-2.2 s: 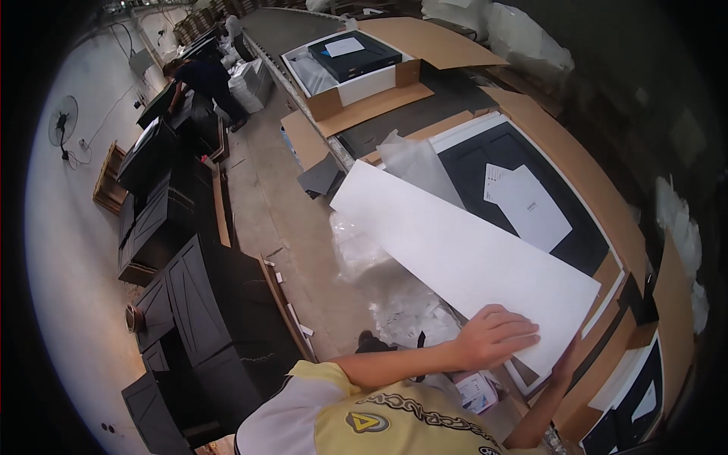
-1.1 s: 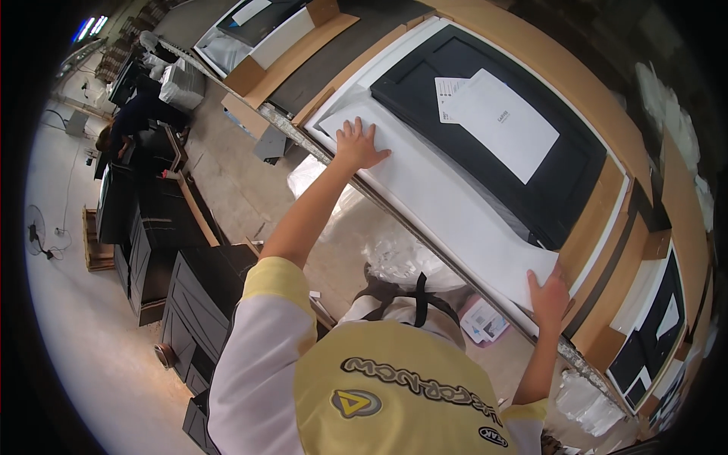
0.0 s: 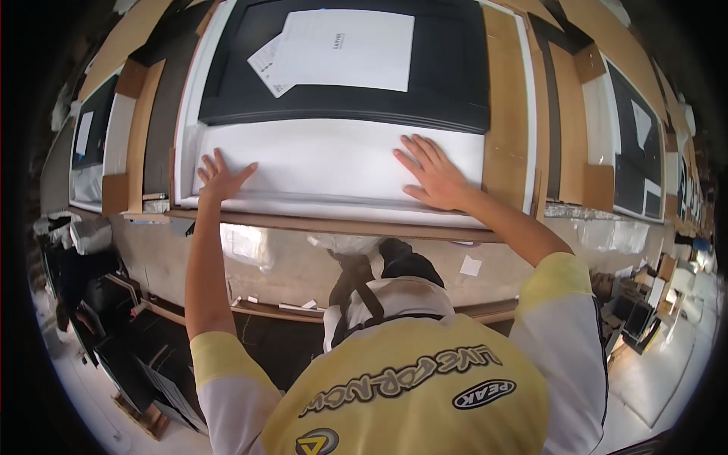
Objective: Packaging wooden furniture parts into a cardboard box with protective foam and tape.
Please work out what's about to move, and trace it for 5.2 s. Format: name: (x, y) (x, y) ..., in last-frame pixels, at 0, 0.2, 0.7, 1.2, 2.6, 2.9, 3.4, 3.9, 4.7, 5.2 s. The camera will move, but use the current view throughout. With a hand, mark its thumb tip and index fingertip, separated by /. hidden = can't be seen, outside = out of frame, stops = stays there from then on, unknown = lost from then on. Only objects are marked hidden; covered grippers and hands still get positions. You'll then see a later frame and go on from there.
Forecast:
large white foam sheet: (336, 163) (331, 161) (350, 157) (375, 144) (375, 144) (375, 144) (375, 144) (375, 144) (375, 144) hidden
small white foam block: hidden hidden hidden hidden hidden (373, 250) (530, 178) (523, 161) (544, 200) hidden
left hand: (256, 169)/(215, 151) (257, 166)/(215, 146) (306, 161)/(253, 129) (385, 186)/(398, 155) (396, 191)/(430, 167) (385, 188)/(416, 162) (307, 163)/(287, 148) (292, 173)/(274, 164) (510, 231)/(516, 217) (502, 228)/(505, 216)
right hand: (407, 188)/(400, 152) (411, 185)/(404, 149) (440, 183)/(460, 146) (473, 190)/(486, 189) (389, 220)/(393, 215) (383, 265)/(384, 253) (533, 206)/(549, 197) (514, 177)/(522, 171) (437, 359)/(440, 358) (553, 373)/(553, 370)

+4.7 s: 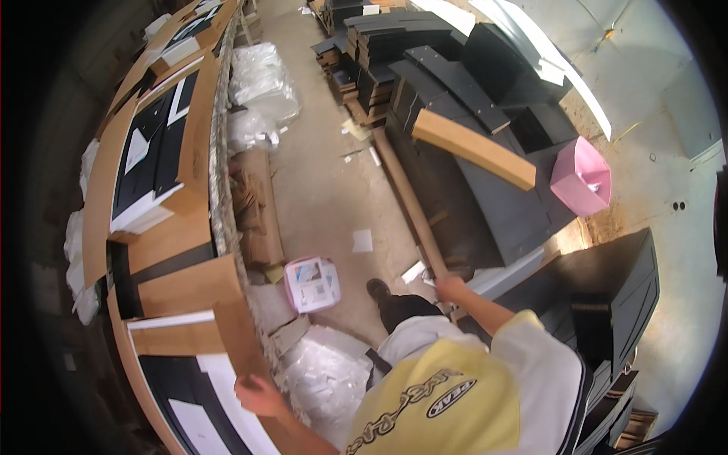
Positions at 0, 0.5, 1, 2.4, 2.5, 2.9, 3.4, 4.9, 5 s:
long plain black panel: hidden hidden hidden (375, 38) (371, 38) (363, 47) (370, 44) (357, 18) (356, 17)
long black panel with holes: (457, 89) (457, 89) (457, 89) (457, 89) (457, 89) (457, 89) (451, 105) (368, 28) (369, 26)
left hand: (251, 377)/(241, 380) (274, 323)/(264, 325) (358, 84)/(355, 90) (370, 28)/(377, 35) (371, 31)/(374, 36) (361, 41)/(361, 46) (364, 36)/(366, 43) (348, 13)/(351, 20) (351, 9)/(356, 14)
right hand: (439, 299)/(441, 290) (407, 131)/(406, 129) (420, 69)/(416, 71) (373, 41)/(372, 49) (371, 40)/(369, 48) (396, 55)/(397, 62) (448, 99)/(449, 118) (378, 21)/(388, 29) (382, 16)/(391, 26)

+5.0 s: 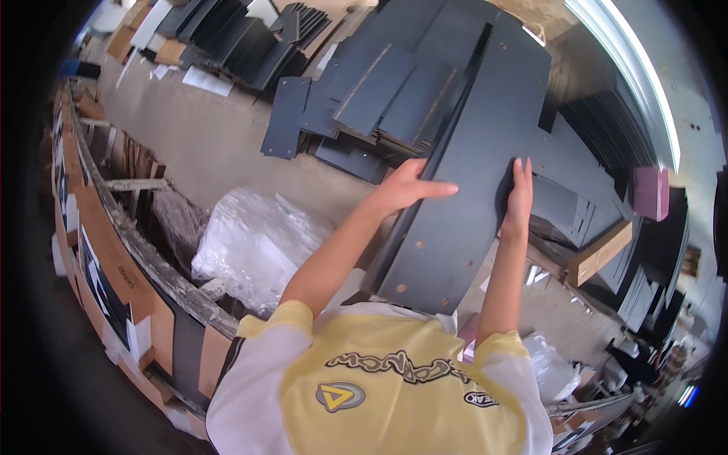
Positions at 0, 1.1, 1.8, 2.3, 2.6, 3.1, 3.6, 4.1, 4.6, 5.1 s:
long plain black panel: (438, 159) hidden hidden hidden hidden (401, 277) (475, 291) (539, 346) (512, 350) (498, 366)
long black panel with holes: (478, 171) hidden hidden hidden hidden (405, 264) (488, 297) (553, 356) (521, 362) (510, 378)
short black panels with holes: (286, 117) (288, 115) (291, 115) (297, 124) (291, 123) (253, 114) (449, 136) (525, 297) (487, 301) (490, 310)
left hand: (452, 183)/(454, 173) (315, 124)/(303, 123) (266, 133)/(266, 135) (285, 134)/(270, 135) (282, 117)/(273, 119) (239, 100)/(230, 104) (443, 122)/(445, 115) (539, 294)/(530, 287) (535, 231)/(543, 209) (517, 208)/(532, 203)

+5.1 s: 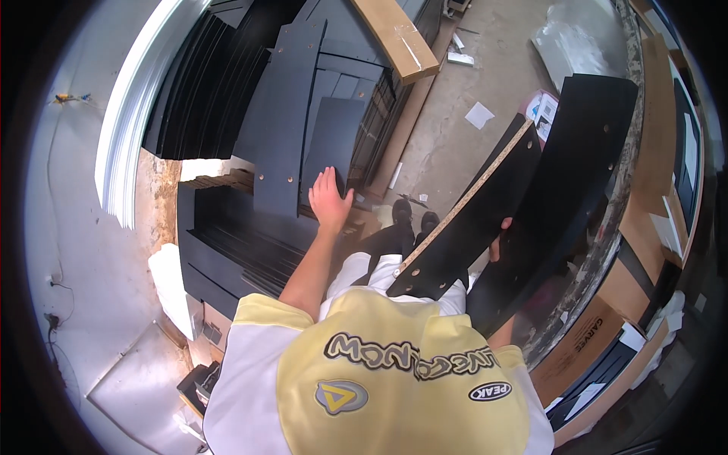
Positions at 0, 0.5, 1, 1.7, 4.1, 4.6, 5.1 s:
long plain black panel: (552, 199) (547, 195) (505, 183) (606, 276) (672, 126) stops
long black panel with holes: (569, 199) (560, 201) (490, 188) (578, 278) (648, 134) (650, 130) (652, 130)
short black panels with holes: (472, 214) (471, 209) (471, 211) (606, 251) (659, 42) (649, 37) (652, 44)
small thin black panel: (333, 142) (328, 141) (256, 112) hidden (664, 224) stops
left hand: (345, 189)/(333, 170) (337, 185)/(328, 170) (249, 179)/(243, 171) (711, 171)/(716, 175) (634, 23)/(627, 21) (623, 14)/(616, 14) (627, 24)/(619, 22)
right hand: (501, 220)/(495, 258) (511, 223)/(494, 241) (502, 222)/(484, 214) (588, 288)/(581, 276) (682, 145)/(674, 153) (680, 136)/(673, 138) (683, 139)/(684, 151)

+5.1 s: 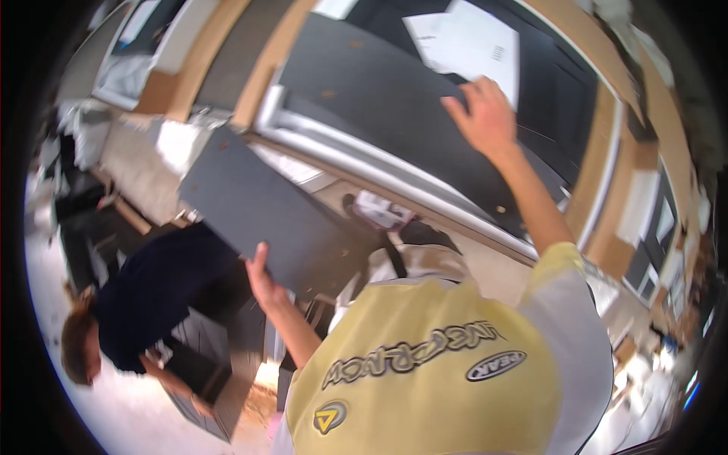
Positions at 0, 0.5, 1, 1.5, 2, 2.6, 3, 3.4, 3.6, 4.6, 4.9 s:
long black panel with holes: (415, 125) (407, 135) (412, 151) (431, 151) (512, 188) stops
short black panels with holes: (271, 216) (263, 230) (257, 223) (268, 183) (423, 142) (396, 132) (393, 131) (410, 134) (422, 124) stops
left hand: (263, 247)/(258, 235) (263, 261)/(256, 248) (253, 250)/(247, 239) (238, 216)/(250, 193) (435, 174)/(439, 169) (410, 136)/(384, 88) (393, 109)/(361, 79) (370, 116)/(355, 84) (330, 96)/(327, 69) (542, 388)/(543, 380) (543, 385)/(541, 381)
right hand: (448, 99)/(465, 87) (439, 110)/(453, 98) (428, 123)/(442, 111) (418, 131)/(432, 101) (530, 160)/(529, 147) (491, 149)/(494, 135) (479, 155)/(491, 154) (450, 173)/(457, 155) (509, 260)/(514, 251) (513, 392)/(506, 390) (511, 404)/(508, 403)

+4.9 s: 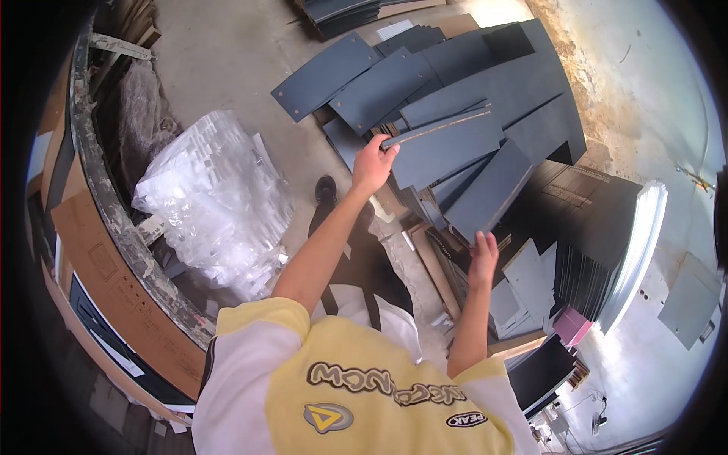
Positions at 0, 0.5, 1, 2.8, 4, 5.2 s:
grooved black drawer panel: (444, 148) (410, 202) (309, 302) (316, 307) (296, 351) (331, 452)
grooved black drawer panel: (489, 191) (454, 180) (309, 294) (317, 299) (290, 345) (325, 453)
long white foam strip: hidden hidden hidden (280, 209) (180, 334) (296, 431)
left hand: (400, 149)/(391, 147) (405, 225)/(402, 220) (316, 323)/(316, 305) (310, 314)/(316, 307) (295, 351)/(294, 348) (334, 454)/(332, 450)
right hand: (480, 233)/(480, 232) (461, 242)/(459, 230) (368, 310)/(342, 281) (260, 173)/(256, 166) (172, 333)/(165, 321) (277, 428)/(280, 438)

